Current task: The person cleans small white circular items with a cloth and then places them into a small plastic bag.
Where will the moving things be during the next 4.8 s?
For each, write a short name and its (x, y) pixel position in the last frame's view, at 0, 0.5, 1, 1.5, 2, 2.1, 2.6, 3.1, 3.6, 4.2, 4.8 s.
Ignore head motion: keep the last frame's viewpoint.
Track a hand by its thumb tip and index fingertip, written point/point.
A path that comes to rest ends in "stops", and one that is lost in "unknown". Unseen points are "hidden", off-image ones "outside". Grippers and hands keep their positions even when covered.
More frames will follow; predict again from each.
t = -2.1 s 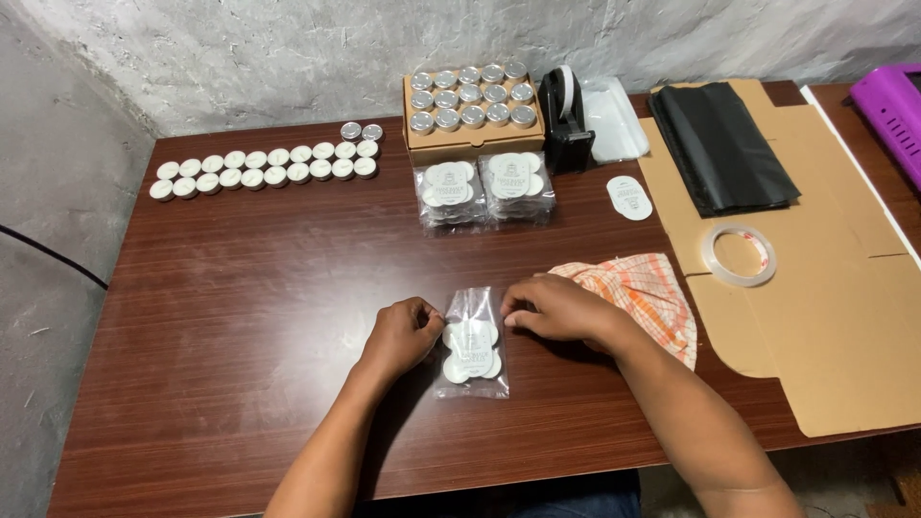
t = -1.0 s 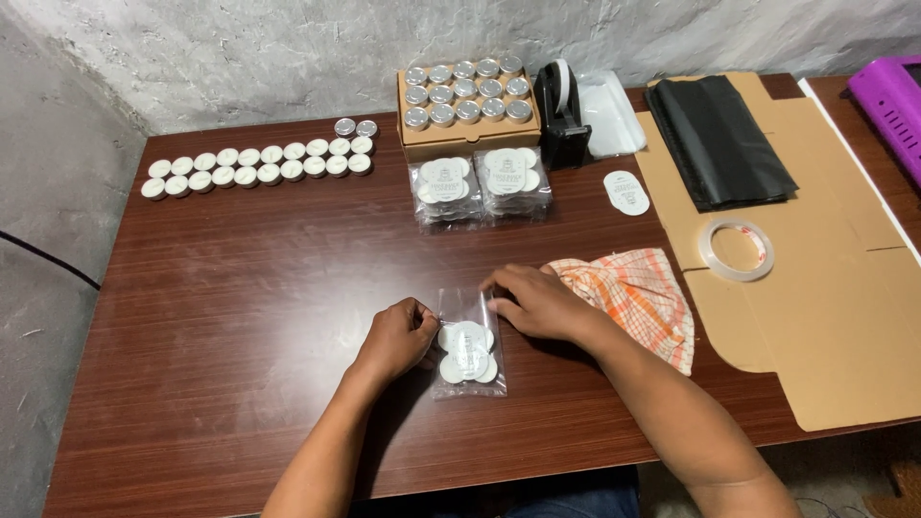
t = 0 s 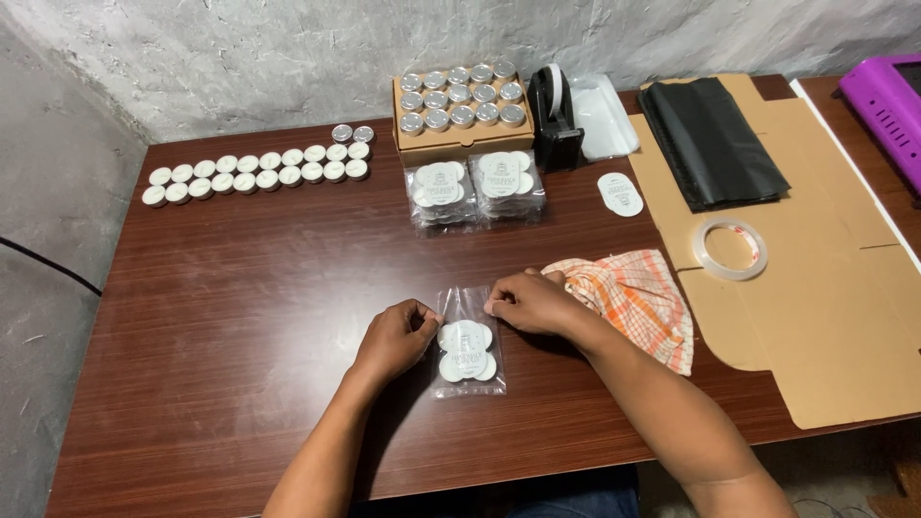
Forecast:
clear plastic bag of tealight candles: (468, 347) (470, 307) (463, 314) (464, 296) (463, 296) (461, 291) (461, 289) (460, 289) (462, 295) (467, 302) (466, 303)
left hand: (434, 319)/(433, 325) (431, 292)/(433, 294) (421, 289)/(427, 290) (420, 283)/(423, 281) (422, 283)/(424, 277) (423, 284)/(424, 279) (426, 280)/(427, 271) (420, 278)/(423, 271) (432, 284)/(430, 283) (434, 323)/(432, 321) (439, 316)/(433, 310)
right hand: (493, 307)/(493, 311) (492, 273)/(485, 277) (487, 269)/(481, 276) (491, 265)/(484, 263) (489, 264)/(484, 257) (492, 265)/(486, 259) (491, 256)/(486, 252) (494, 259)/(489, 255) (495, 274)/(490, 268) (500, 311)/(498, 311) (496, 306)/(498, 313)

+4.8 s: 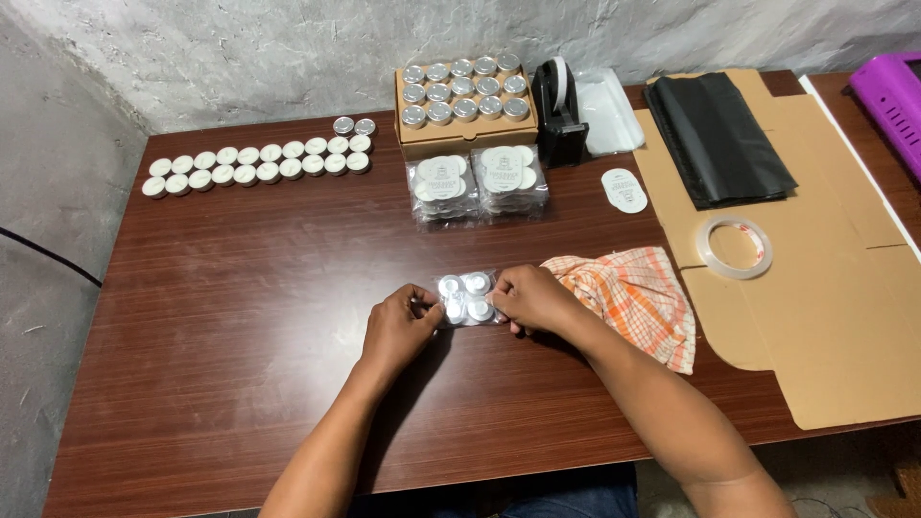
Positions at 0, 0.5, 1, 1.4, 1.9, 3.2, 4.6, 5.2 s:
left hand: (440, 311)/(434, 305) (455, 308)/(448, 294) stops
right hand: (497, 301)/(499, 309) (497, 299)/(498, 307) (509, 285)/(502, 274) (539, 265)/(536, 262) (584, 154)/(581, 155) (575, 128)/(570, 130) (570, 153)/(570, 155) (534, 203)/(529, 197)

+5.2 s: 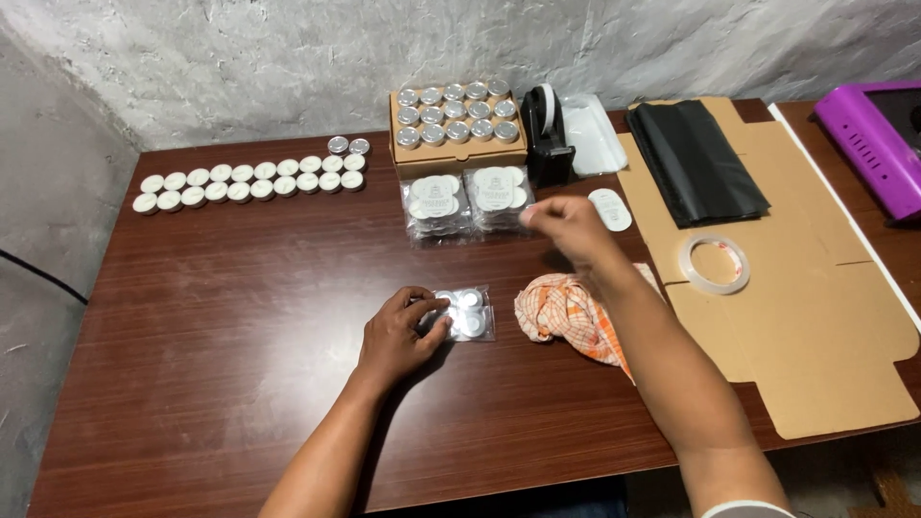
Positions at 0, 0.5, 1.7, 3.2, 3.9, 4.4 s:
right hand: (526, 222)/(522, 216) (469, 304)/(462, 296) (462, 308)/(465, 298) (483, 337)/(463, 311) (473, 322)/(474, 310) (470, 322)/(475, 317)

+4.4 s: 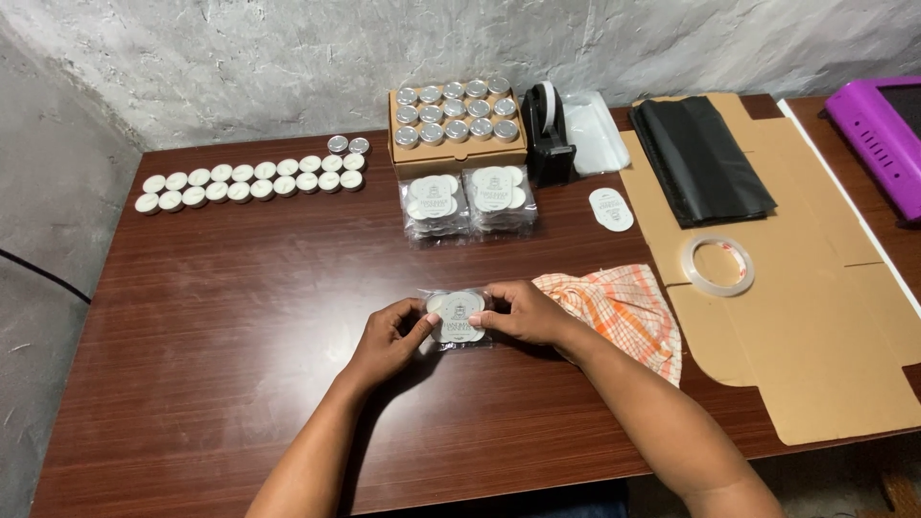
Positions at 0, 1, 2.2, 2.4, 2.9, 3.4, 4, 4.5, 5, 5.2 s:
clear plastic bag of tealight candles: (456, 318) (410, 258) (435, 190) stops
left hand: (441, 316)/(442, 314) (387, 262)/(392, 268) (411, 190)/(412, 199) (417, 187)/(413, 193) (411, 188)/(401, 184) (412, 188)/(395, 180) (413, 190)/(396, 181) (387, 191)/(392, 191) (404, 275)/(404, 258) (408, 278)/(410, 268)
right hand: (467, 322)/(473, 317) (521, 312)/(520, 302) stops

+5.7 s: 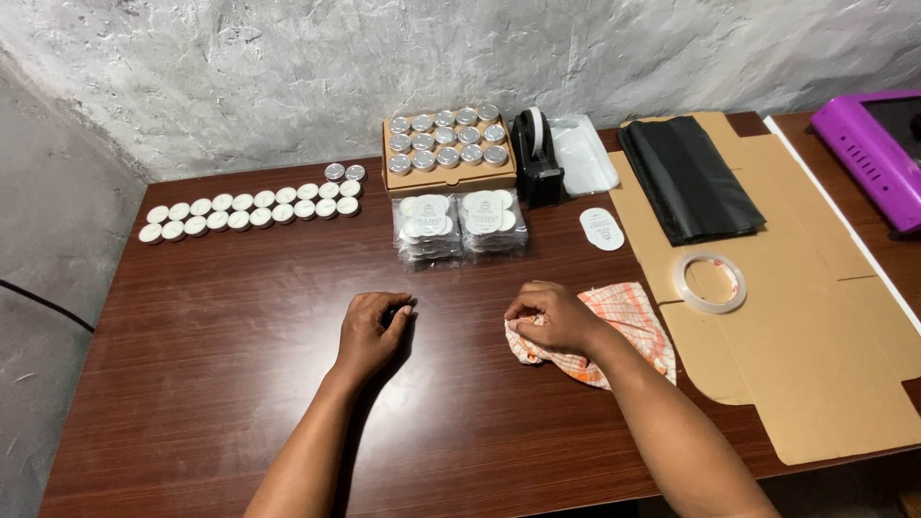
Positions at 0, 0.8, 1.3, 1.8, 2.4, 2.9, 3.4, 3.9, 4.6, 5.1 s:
orange and white checked cloth: (612, 321) (610, 320) (608, 323) (608, 323) (585, 347) (571, 321) (575, 323) (582, 335) (628, 343) (601, 333)
white tealight candle: (347, 206) (347, 206) (347, 206) (347, 206) (347, 206) (346, 207) (346, 213) (353, 236) (394, 299) (432, 309)
left hand: (407, 309)/(409, 300) (412, 313)/(412, 298) (411, 315)/(410, 301) (405, 310)/(404, 299) (351, 226)/(333, 212) (360, 213)/(335, 202) (359, 218)/(337, 209) (364, 245)/(342, 230) (402, 313)/(385, 291) (437, 322)/(425, 295)
right hand: (512, 330)/(514, 322) (512, 327)/(513, 320) (510, 328)/(511, 322) (512, 360)/(507, 326) (526, 301)/(536, 282) (577, 378)/(596, 365) (583, 305)/(593, 293) (539, 294)/(551, 295) (540, 324)/(537, 318) (501, 309)/(497, 303)

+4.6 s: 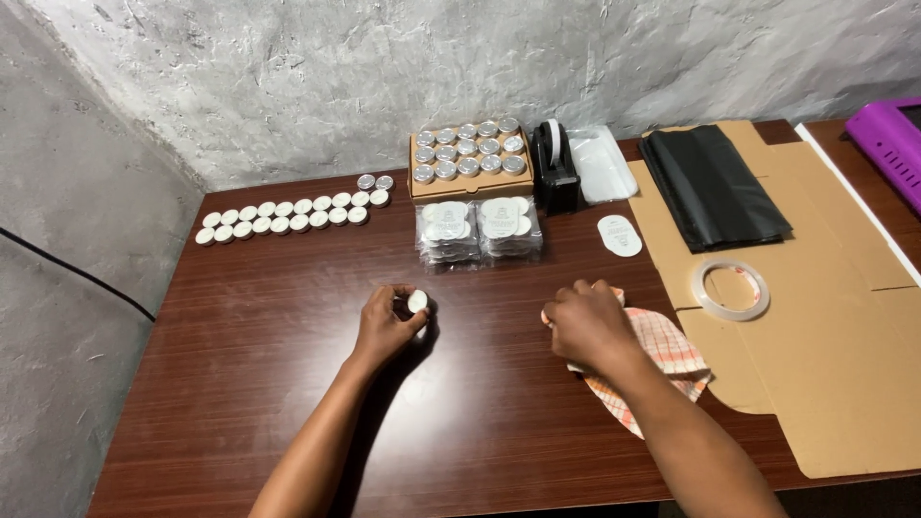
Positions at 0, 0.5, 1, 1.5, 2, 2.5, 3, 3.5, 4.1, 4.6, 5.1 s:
orange and white checked cloth: (645, 350) (616, 338) (587, 332) (569, 328) (569, 331) (571, 330) (571, 330) (572, 331) (575, 331) (563, 327) (565, 327)
white tealight candle: (417, 301) (452, 311) (470, 323) (464, 334) (469, 333) (467, 330) (463, 319) (459, 313) (458, 311) (461, 322) (464, 330)
left hand: (424, 315)/(409, 293) (456, 323)/(446, 298) (475, 339)/(468, 316) (477, 345)/(475, 324) (474, 351)/(461, 313) (473, 349)/(470, 314) (468, 332)/(469, 305) (465, 323)/(459, 301) (466, 323)/(459, 304) (474, 329)/(472, 309) (481, 340)/(458, 330)
right hand: (557, 329)/(554, 323) (517, 312)/(514, 307) (489, 327)/(480, 320) (472, 343)/(463, 327) (476, 335)/(464, 320) (480, 328)/(471, 314) (482, 330)/(473, 315) (479, 341)/(475, 329) (490, 327)/(487, 313) (473, 334)/(461, 317) (478, 325)/(465, 312)

